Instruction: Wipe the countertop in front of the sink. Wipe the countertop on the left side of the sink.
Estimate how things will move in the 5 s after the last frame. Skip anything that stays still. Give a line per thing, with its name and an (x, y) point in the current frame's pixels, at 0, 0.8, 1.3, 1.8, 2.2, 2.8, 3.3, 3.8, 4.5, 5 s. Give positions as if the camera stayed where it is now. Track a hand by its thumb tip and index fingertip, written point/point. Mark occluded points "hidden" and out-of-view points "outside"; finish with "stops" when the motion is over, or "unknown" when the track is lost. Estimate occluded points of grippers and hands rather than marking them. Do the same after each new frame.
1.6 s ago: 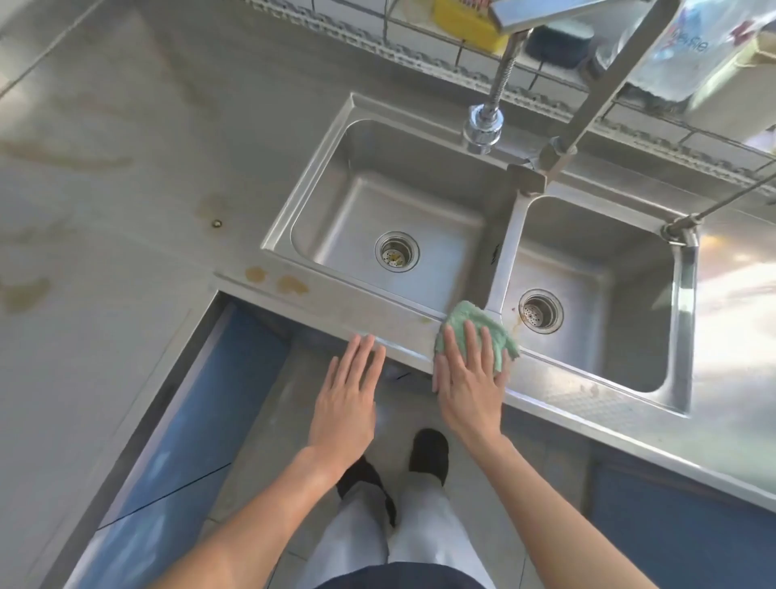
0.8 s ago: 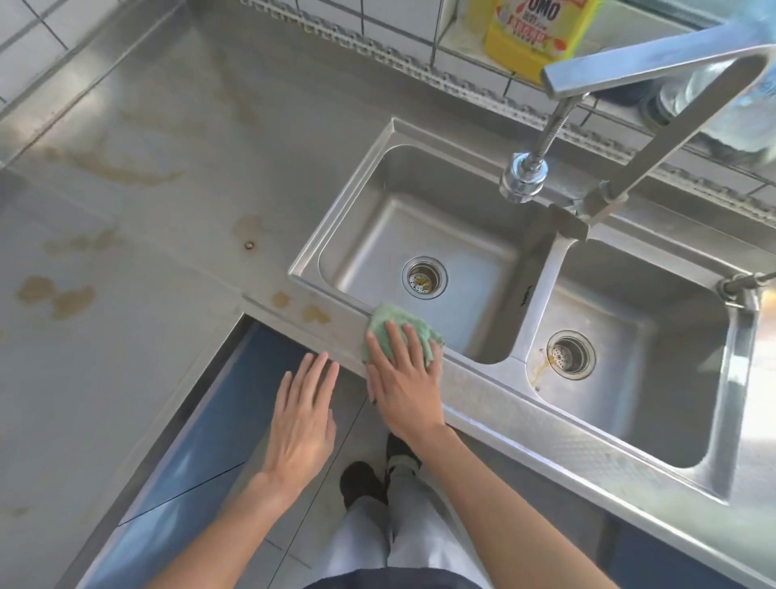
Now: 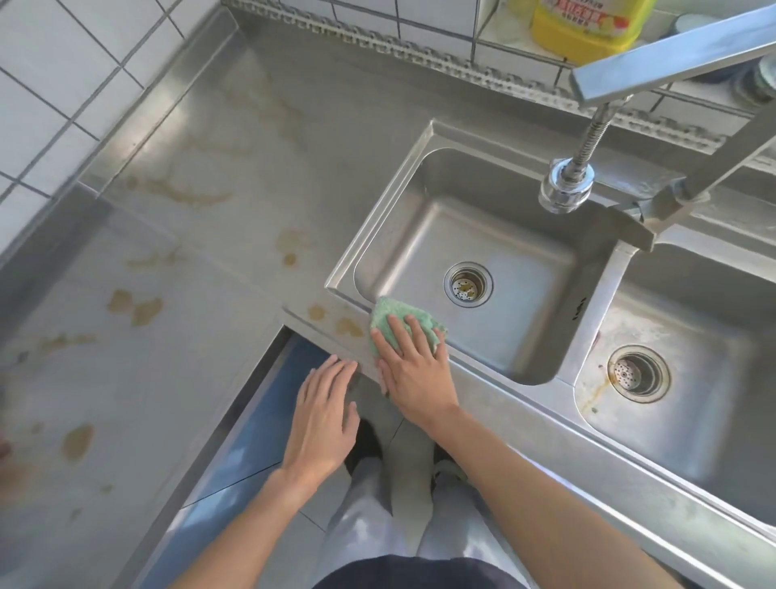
green and pink rag: (405, 325) (384, 327) (349, 294) (376, 313) (344, 316) (306, 248) (288, 222) (324, 191) (329, 145) (337, 88)
left hand: (350, 406)/(351, 366) (290, 338)/(285, 313) (291, 333)/(284, 304) (281, 330)/(285, 303) (279, 331)/(287, 303) (285, 329)/(288, 303) (288, 331)/(288, 303) (254, 276)/(256, 263) (275, 216)/(265, 199) (277, 220)/(270, 204)
right hand: (385, 361)/(381, 331) (364, 362)/(366, 332) (317, 316)/(329, 288) (349, 328)/(361, 300) (326, 350)/(326, 321) (276, 283)/(291, 252) (260, 245)/(267, 232) (300, 207)/(302, 191) (304, 162)/(310, 145) (318, 102)/(322, 92)

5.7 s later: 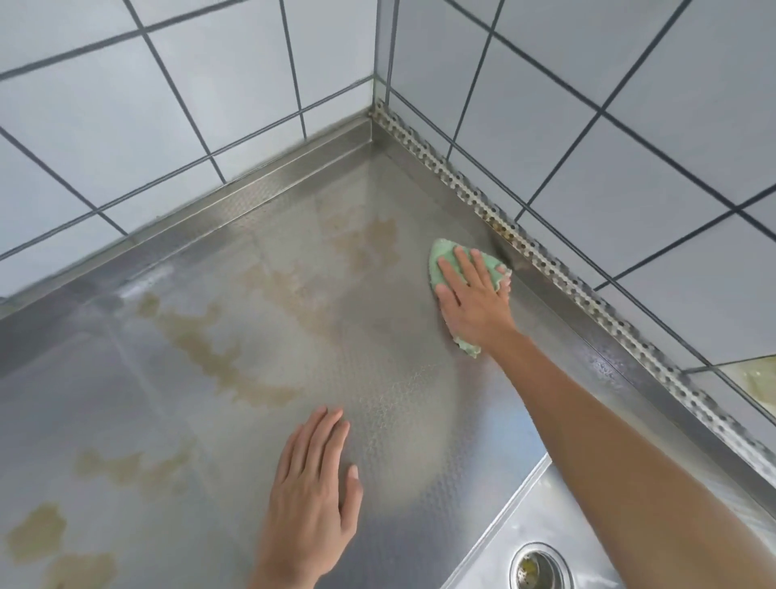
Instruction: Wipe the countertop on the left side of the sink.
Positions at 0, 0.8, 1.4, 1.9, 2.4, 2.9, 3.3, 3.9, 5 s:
green and pink rag: (467, 279) (426, 231) (428, 297) (397, 391) (364, 340) (374, 324) (244, 366) (225, 312) (302, 471)
left hand: (349, 466)/(341, 425) (351, 469)/(344, 426) (349, 465)/(343, 425) (348, 464)/(341, 423) (283, 551)/(285, 503) (284, 553)/(288, 503) (284, 553)/(288, 503) (285, 553)/(289, 503) outside
right hand: (441, 282)/(443, 256) (399, 231)/(403, 213) (414, 321)/(405, 295) (383, 424)/(369, 392) (330, 358)/(332, 325) (354, 347)/(349, 320) (224, 400)/(207, 372) (196, 338)/(190, 308) (282, 517)/(276, 472)

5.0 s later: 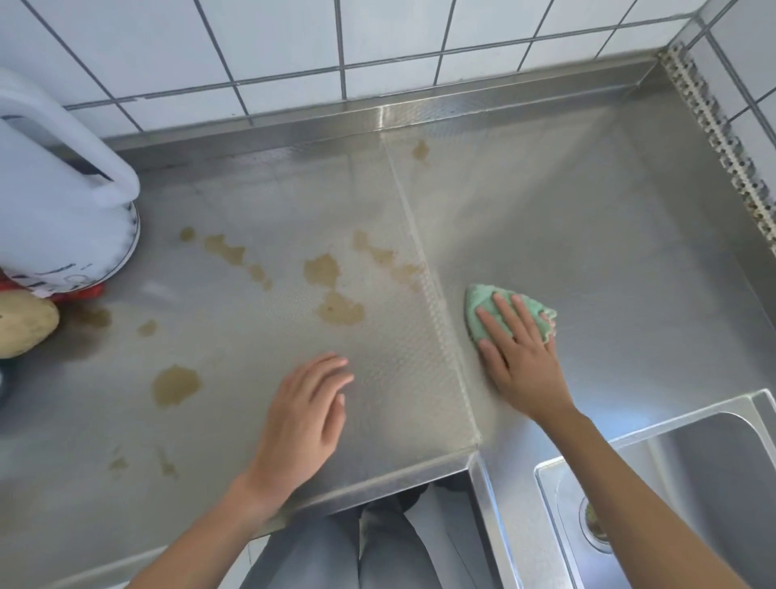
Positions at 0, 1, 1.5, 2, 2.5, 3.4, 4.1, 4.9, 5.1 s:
green and pink rag: (509, 318) (339, 279) (427, 234) (484, 264) (459, 224) (445, 156) (487, 295) (412, 357) (413, 433)
left hand: (338, 395)/(346, 379) (301, 392)/(293, 357) (302, 391)/(294, 356) (335, 317)/(336, 285) (350, 260)/(347, 224) (349, 262)/(347, 228) (354, 322)/(354, 289) (338, 405)/(343, 364) (334, 409)/(340, 373)
right hand: (484, 342)/(480, 313) (309, 300)/(302, 271) (393, 242)/(401, 215) (460, 269)/(460, 247) (440, 247)/(431, 226) (414, 167)/(416, 144) (449, 305)/(457, 276) (378, 373)/(387, 338) (394, 469)/(386, 428)

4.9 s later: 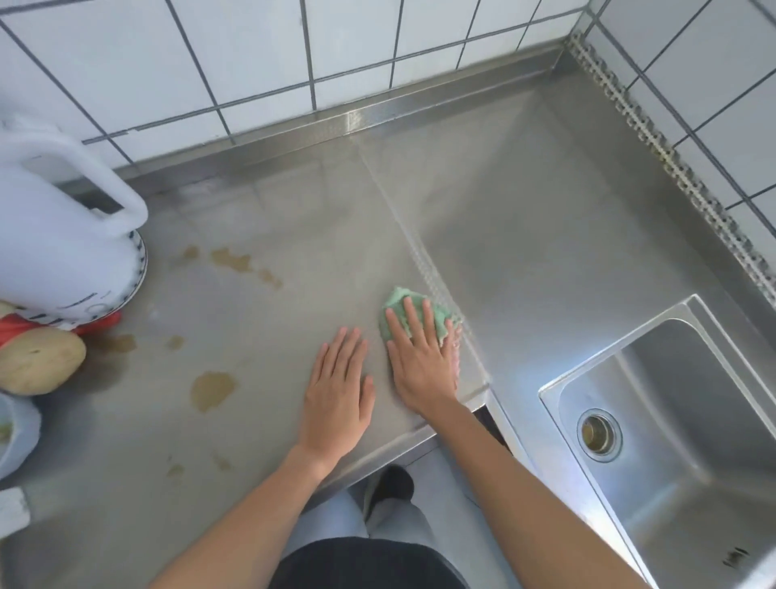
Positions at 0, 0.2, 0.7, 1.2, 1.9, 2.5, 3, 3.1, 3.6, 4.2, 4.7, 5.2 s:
green and pink rag: (420, 322) (434, 384) (397, 377) (424, 341) (336, 374) (321, 388) (241, 451) (285, 409) (201, 425) (162, 346) (149, 338) (199, 317)
left hand: (364, 375)/(361, 340) (362, 379)/(360, 348) (354, 499)/(347, 453) (351, 505)/(343, 461) (112, 537)/(111, 503) (114, 500)/(105, 461) (118, 498)/(106, 462) (120, 497)/(108, 459) (111, 479)/(106, 444) (116, 451)/(100, 414) stops
right hand: (394, 341)/(393, 311) (425, 417)/(410, 386) (376, 405)/(367, 369) (395, 358)/(396, 327) (303, 392)/(312, 358) (294, 403)/(301, 368) (230, 492)/(217, 455) (270, 441)/(263, 405) (185, 469)/(165, 442) (141, 382)/(125, 356) (122, 375)/(95, 351) (159, 353)/(140, 320)

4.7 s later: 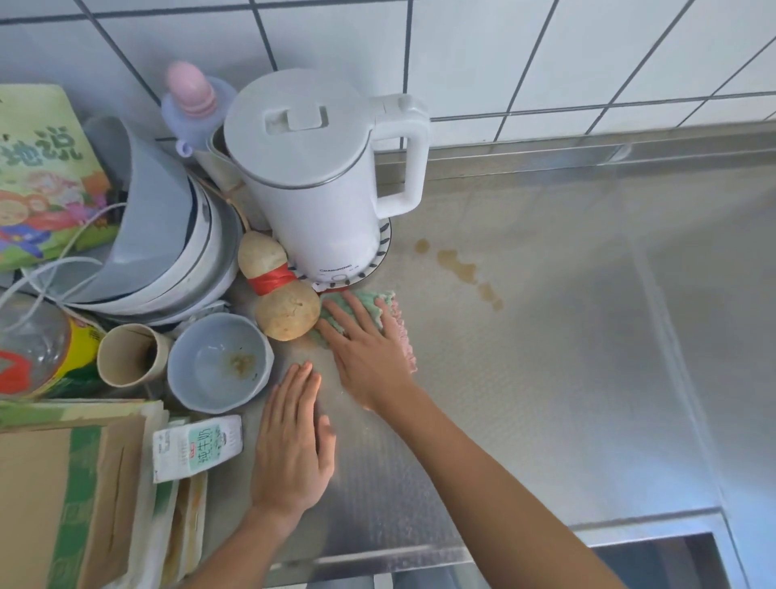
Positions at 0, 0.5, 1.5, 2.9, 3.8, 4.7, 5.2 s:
green and pink rag: (367, 318) (418, 314) (555, 337) (538, 214) (507, 290) (347, 423) (465, 455)
left hand: (316, 416)/(311, 374) (316, 415)/(311, 376) (369, 378)/(367, 346) (374, 357)/(366, 323) (374, 358)/(368, 327) (311, 503)/(311, 463) (271, 529)/(277, 482)
right hand: (338, 345)/(322, 315) (372, 336)/(364, 299) (501, 362)/(511, 323) (526, 228)/(531, 207) (487, 313)/(497, 286) (327, 456)/(338, 417) (444, 481)/(463, 443)

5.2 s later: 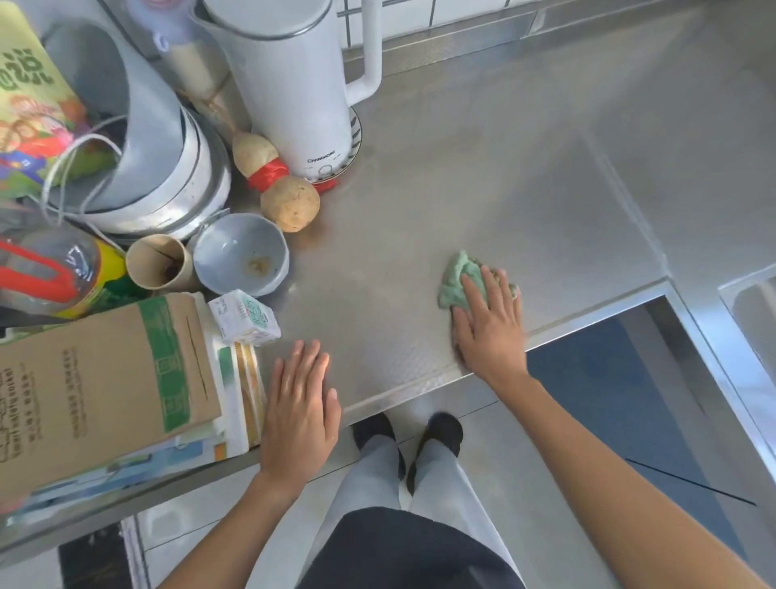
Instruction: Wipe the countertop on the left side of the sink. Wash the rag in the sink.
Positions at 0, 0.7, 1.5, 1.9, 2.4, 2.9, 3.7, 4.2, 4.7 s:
green and pink rag: (470, 285) (461, 462) outside outside outside outside outside outside outside
left hand: (327, 387)/(320, 355) (379, 458)/(388, 438) outside (726, 563)/(769, 588) outside outside outside outside outside
right hand: (460, 307)/(466, 282) (492, 498)/(462, 451) outside outside outside outside outside outside outside

